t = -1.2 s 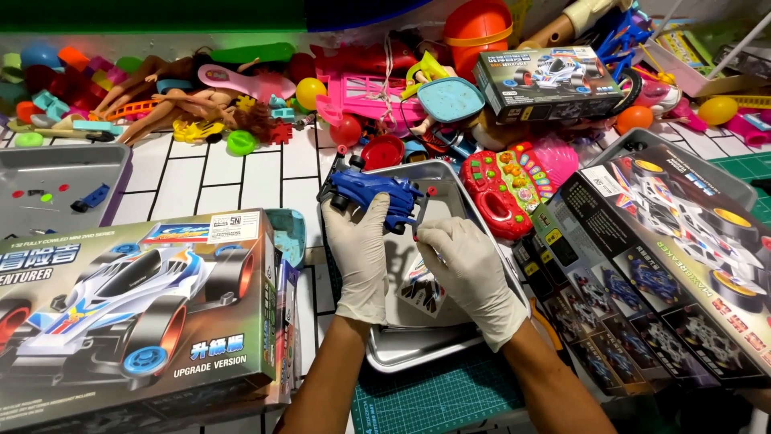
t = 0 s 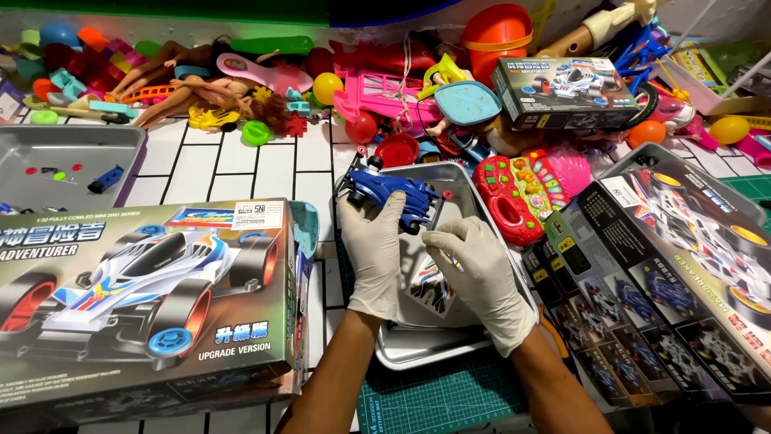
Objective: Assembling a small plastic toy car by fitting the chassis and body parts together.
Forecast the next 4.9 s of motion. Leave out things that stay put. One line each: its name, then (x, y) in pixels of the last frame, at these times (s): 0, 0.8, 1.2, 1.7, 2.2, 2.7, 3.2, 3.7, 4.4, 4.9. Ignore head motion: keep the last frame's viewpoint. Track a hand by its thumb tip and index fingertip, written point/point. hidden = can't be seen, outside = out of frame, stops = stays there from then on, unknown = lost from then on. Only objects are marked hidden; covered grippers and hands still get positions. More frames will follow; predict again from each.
blue toy car: (388, 193) (393, 194) (386, 190) (378, 186) (385, 190) (390, 191) (406, 209) (445, 258) (448, 269) (450, 258)
left hand: (399, 189)/(361, 182) (404, 189)/(365, 177) (399, 194)/(364, 178) (391, 192)/(349, 176) (396, 193)/(353, 179) (405, 192)/(361, 173) (400, 201)/(373, 182) (447, 239)/(453, 218) (467, 257)/(461, 216) (465, 246)/(458, 208)
right hand: (430, 240)/(429, 241) (430, 247)/(431, 225) (466, 305)/(463, 279) (473, 308)/(471, 272) (474, 299)/(470, 280) (455, 263)/(441, 235) (461, 240)/(460, 228) (445, 196)/(441, 189) (445, 211)/(434, 198) (451, 193)/(447, 171)

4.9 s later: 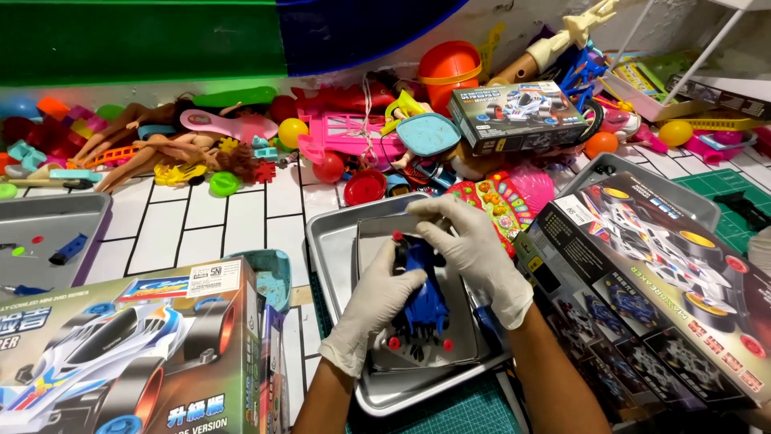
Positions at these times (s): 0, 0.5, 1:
blue toy car: (422, 293) (355, 241) (367, 243)
colorful sticker sheet: (417, 347) (410, 326) (417, 296)
left hand: (434, 280)/(424, 242) (358, 228)/(325, 217) (369, 230)/(338, 216)
right hand: (414, 229)/(407, 208) (421, 336)/(431, 297) (425, 272)/(423, 241)

